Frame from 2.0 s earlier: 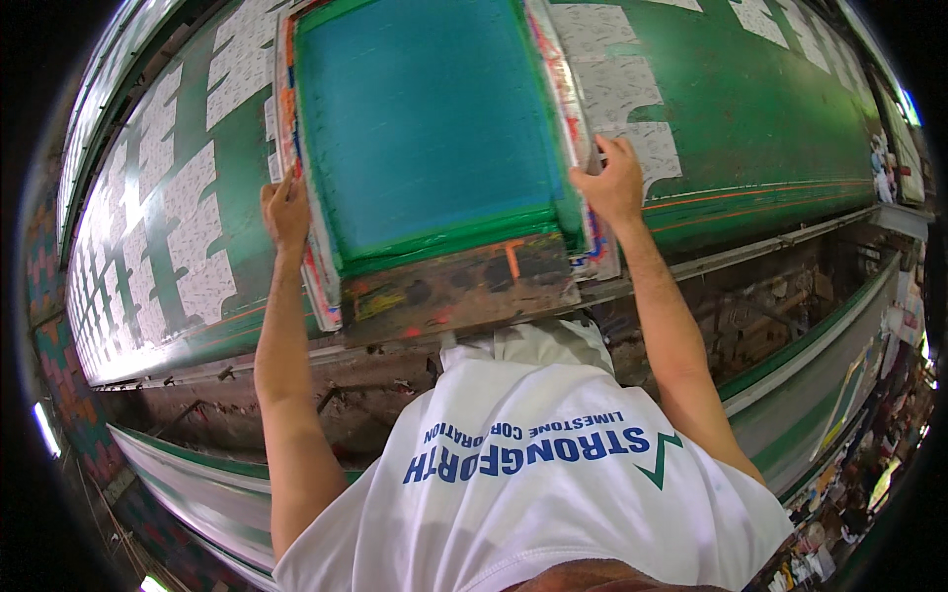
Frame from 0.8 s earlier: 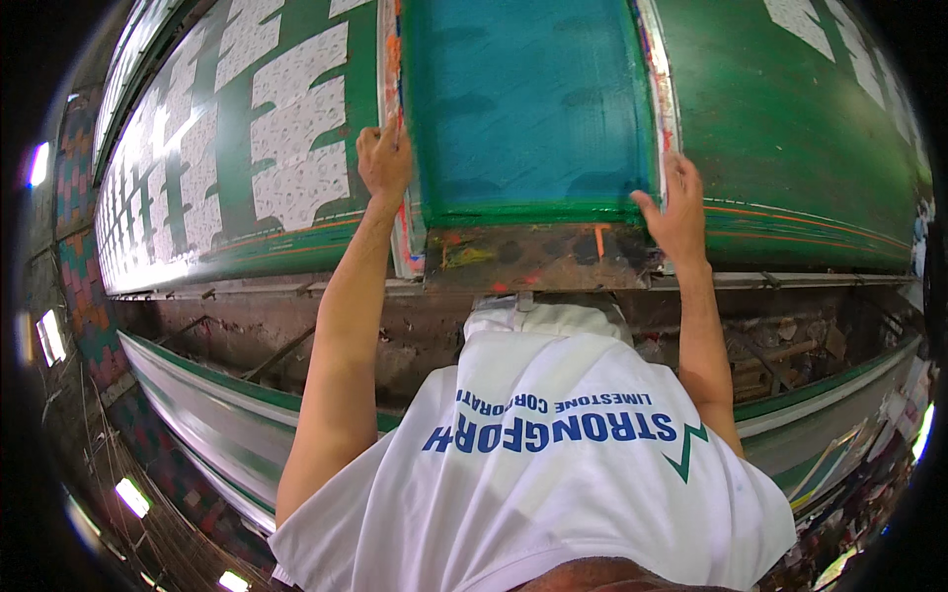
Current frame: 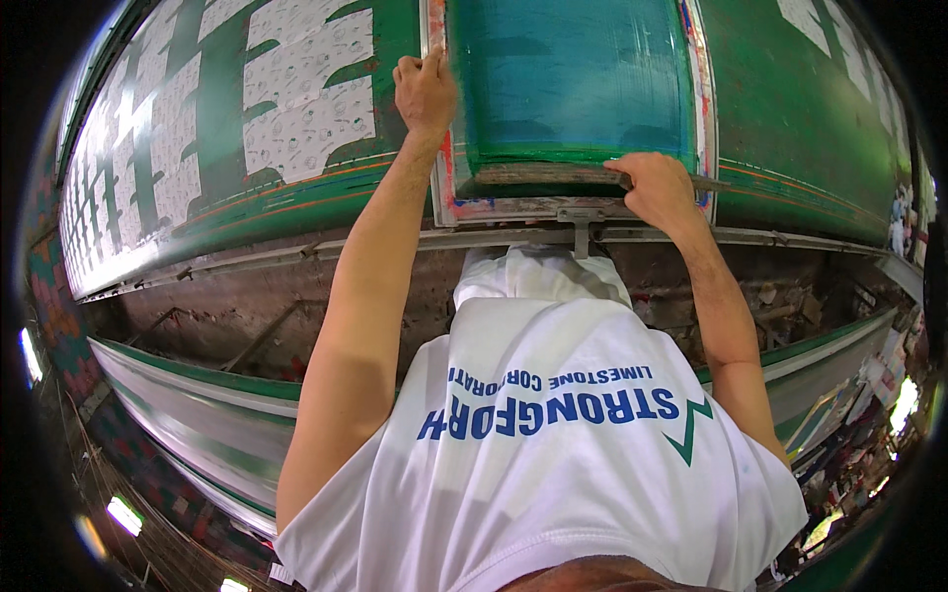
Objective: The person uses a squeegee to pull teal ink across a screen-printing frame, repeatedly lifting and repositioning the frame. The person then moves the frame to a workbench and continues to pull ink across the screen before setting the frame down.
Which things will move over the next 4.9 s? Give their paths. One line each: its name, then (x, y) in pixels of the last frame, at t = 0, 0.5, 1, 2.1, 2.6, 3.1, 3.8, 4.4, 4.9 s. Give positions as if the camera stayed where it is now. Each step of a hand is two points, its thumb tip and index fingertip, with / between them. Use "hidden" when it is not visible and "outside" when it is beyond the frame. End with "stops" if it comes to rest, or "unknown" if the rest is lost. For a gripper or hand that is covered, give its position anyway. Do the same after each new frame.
screen-printing frame with teal mesh: (572, 77) (565, 51) (562, 59) (564, 60) (560, 71) (570, 67) (573, 71) (570, 46) (563, 50)
paint-stained wooden squeegee: (585, 176) (575, 102) outside outside (603, 64) (589, 184) (594, 178) (590, 73) outside
left hand: (446, 60)/(440, 50) (440, 69)/(441, 51) (431, 82)/(431, 58) (420, 89)/(426, 62) (424, 72)/(427, 53) (426, 67)/(432, 46) (427, 70)/(433, 49) (429, 84)/(434, 55) (426, 90)/(431, 63)
right hand: (632, 186)/(612, 166) (598, 118)/(585, 91) outside outside (608, 73)/(607, 68) (600, 187)/(597, 179) (619, 181)/(608, 165) (623, 82)/(601, 66) outside

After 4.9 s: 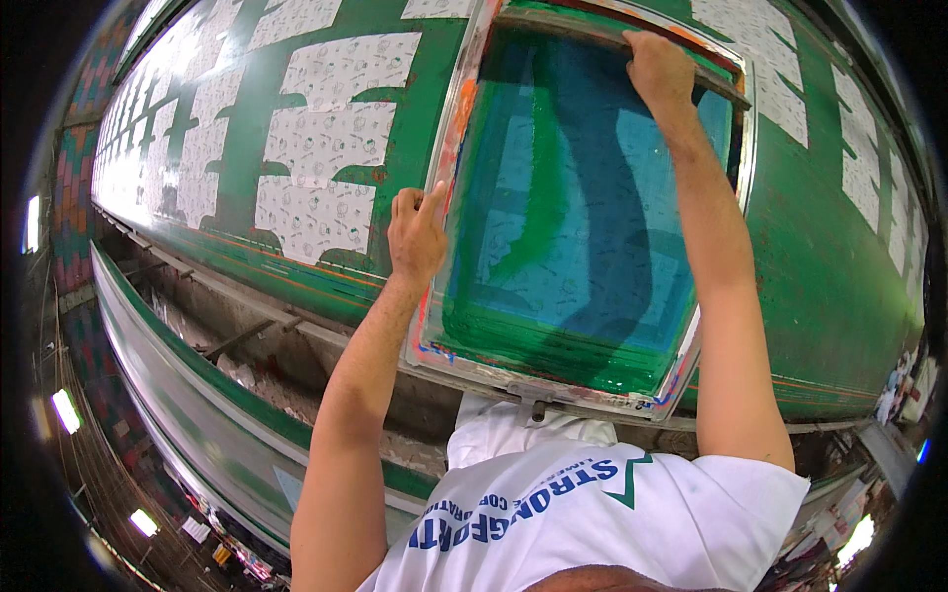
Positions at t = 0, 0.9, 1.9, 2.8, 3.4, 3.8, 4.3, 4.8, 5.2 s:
screen-printing frame with teal mesh: (584, 204) (584, 210) (589, 222) (591, 205) (587, 196) (588, 194) (580, 200) (592, 233) (589, 226)
paint-stained wooden squeegee: (622, 47) (599, 100) (539, 368) (565, 331) (642, 62) (647, 36) (637, 121) (579, 341) (545, 354)
left hand: (431, 211)/(442, 184) (432, 203)/(442, 183) (437, 190)/(451, 166) (433, 192)/(448, 172) (426, 207)/(439, 183) (423, 211)/(436, 188) (427, 199)/(440, 179) (442, 183)/(454, 164) (446, 179)/(458, 159)
right hand: (634, 55)/(625, 34) (610, 100)/(597, 94) (548, 375)/(544, 354) (575, 343)/(574, 339) (654, 70)/(644, 59) (655, 43)/(648, 27) (648, 128)/(649, 124) (591, 359)/(586, 335) (554, 365)/(551, 357)

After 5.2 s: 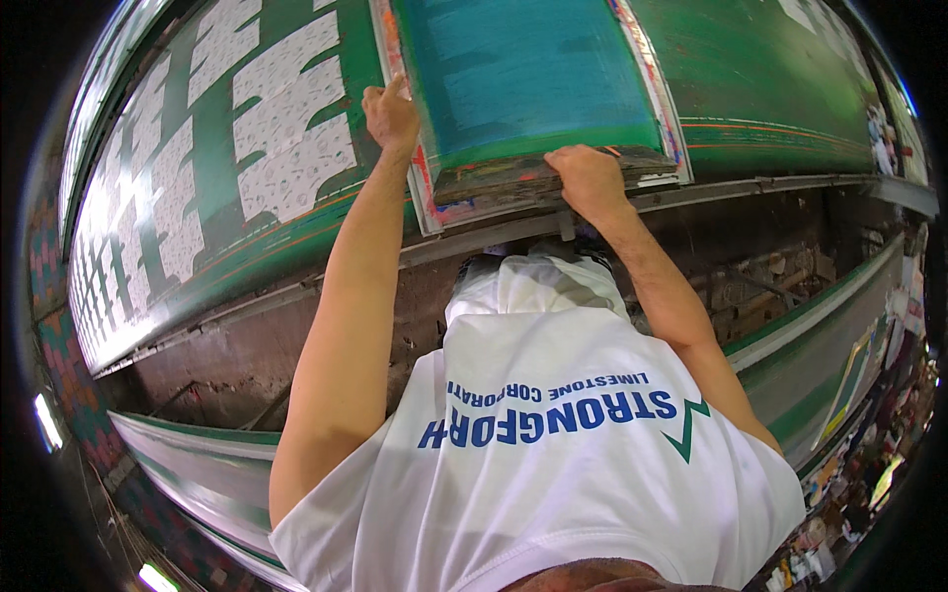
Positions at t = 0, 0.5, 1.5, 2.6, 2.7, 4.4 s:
screen-printing frame with teal mesh: (526, 74) (524, 85) (531, 85) (514, 95) (514, 95) (840, 201)
paint-stained wooden squeegee: (551, 173) (555, 173) (559, 158) (565, 185) (570, 181) (761, 245)
left hand: (398, 94)/(401, 77) (390, 97)/(392, 80) (397, 92)/(401, 74) (385, 96)/(380, 86) (385, 96)/(379, 86) (823, 119)/(828, 113)
right hand: (563, 173)/(557, 167) (568, 172)/(560, 161) (581, 155)/(561, 145) (567, 219)/(547, 205) (574, 213)/(556, 198) (832, 312)/(834, 316)

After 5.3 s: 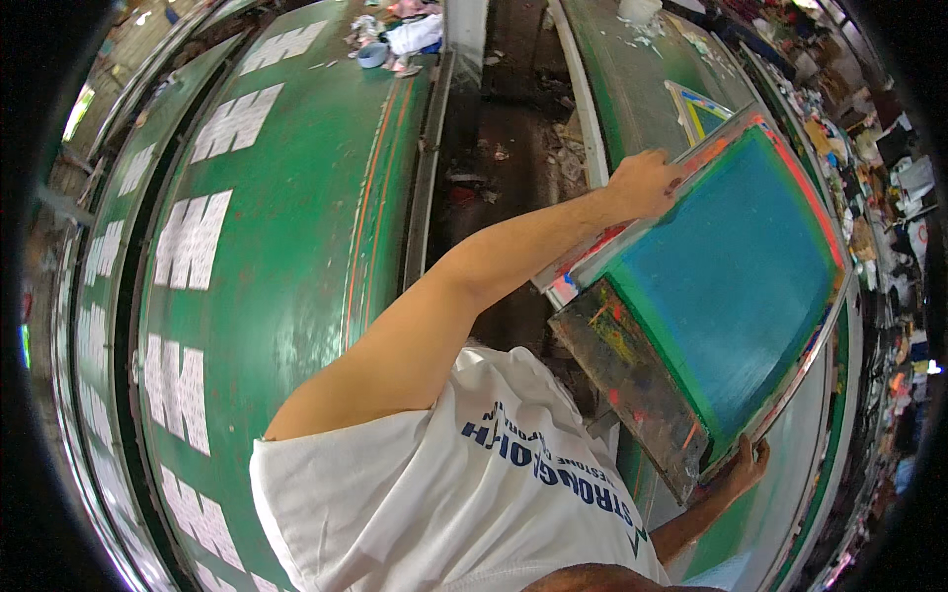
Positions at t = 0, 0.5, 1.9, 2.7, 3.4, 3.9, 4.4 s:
screen-printing frame with teal mesh: (718, 289) (731, 236) (709, 90) outside outside outside outside
paint-stained wooden squeegee: (633, 385) (638, 323) (614, 101) (581, 5) outside outside outside
left hand: (676, 199)/(685, 184) (702, 160)/(710, 153) (693, 46)/(696, 42) outside outside outside outside
right hand: (749, 438)/(761, 440) (741, 402)/(750, 410) (706, 182)/(725, 209) outside/(684, 1) outside outside outside

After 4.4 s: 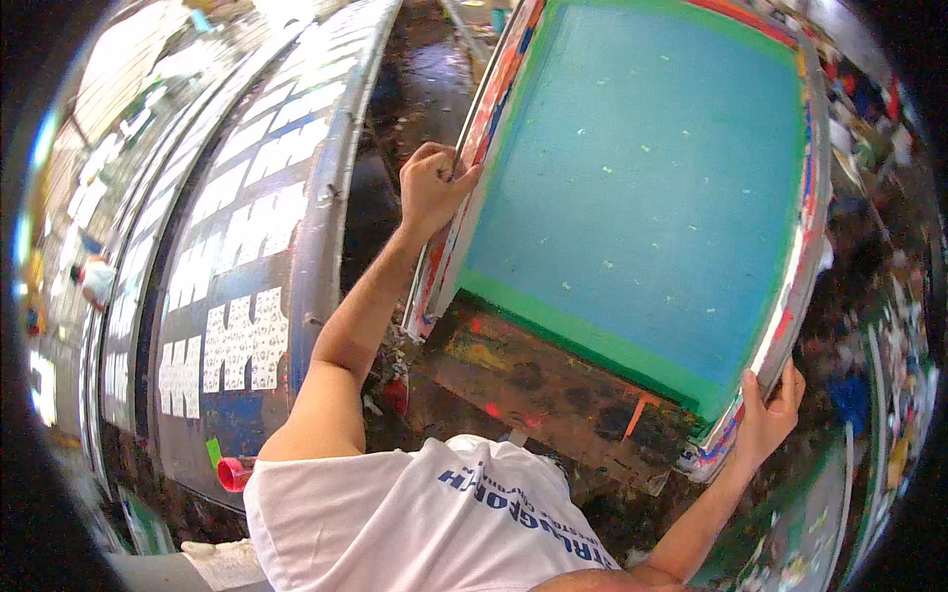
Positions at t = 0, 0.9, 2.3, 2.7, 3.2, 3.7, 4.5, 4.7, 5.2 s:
screen-printing frame with teal mesh: (634, 215) (366, 105) (540, 34) (543, 26) (514, 13) (498, 9) (428, 7) (413, 9) (396, 15)
paint-stained wooden squeegee: (555, 392) (381, 187) (465, 67) (463, 53) (457, 45) (462, 45) (419, 39) (405, 39) (390, 39)
left hand: (477, 171)/(445, 182) (273, 156)/(265, 164) (488, 14)/(480, 14) (510, 9)/(503, 8) (481, 6)/(477, 6) (457, 7)/(450, 7) (384, 19)/(377, 21) (369, 22)/(362, 21) (345, 28)/(336, 24)
right hand: (752, 379)/(785, 356) (449, 112)/(464, 96) (537, 58)/(562, 57) (514, 51)/(534, 51) (530, 50)/(549, 48) (545, 40)/(560, 35) (479, 19)/(489, 13) (461, 18)/(470, 12) (432, 19)/(441, 16)

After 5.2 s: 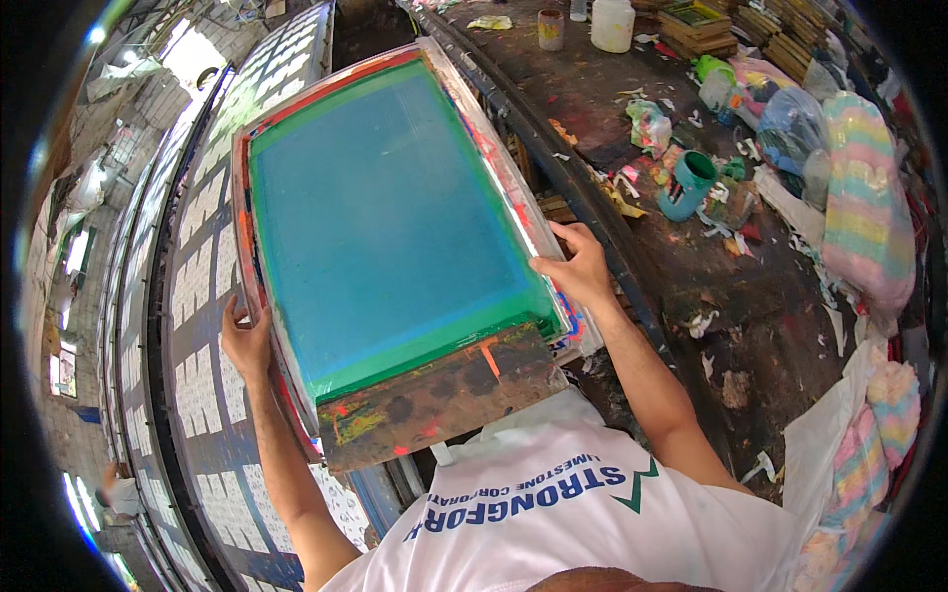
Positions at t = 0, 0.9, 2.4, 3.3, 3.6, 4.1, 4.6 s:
screen-printing frame with teal mesh: (400, 237) (427, 106) (427, 40) (419, 61) (415, 57) (418, 52) (417, 60)
paint-stained wooden squeegee: (441, 397) (441, 203) (440, 85) (427, 119) (427, 117) (430, 109) (434, 119)
small paint-stained cup: (551, 30) (551, 30) (551, 30) (566, 29) (636, 60) (707, 124) (699, 112)
left hand: (264, 309)/(232, 295) (323, 142)/(310, 140) (363, 62)/(350, 62) (358, 67)/(344, 71) (358, 64)/(345, 67) (362, 57)/(349, 61) (358, 68)/(344, 71)
right hand: (535, 260)/(549, 224) (527, 119)/(540, 103) (494, 36)/(503, 39) (560, 54)/(589, 54) (629, 83)/(658, 94) (696, 145)/(730, 168) (620, 79)/(655, 79)

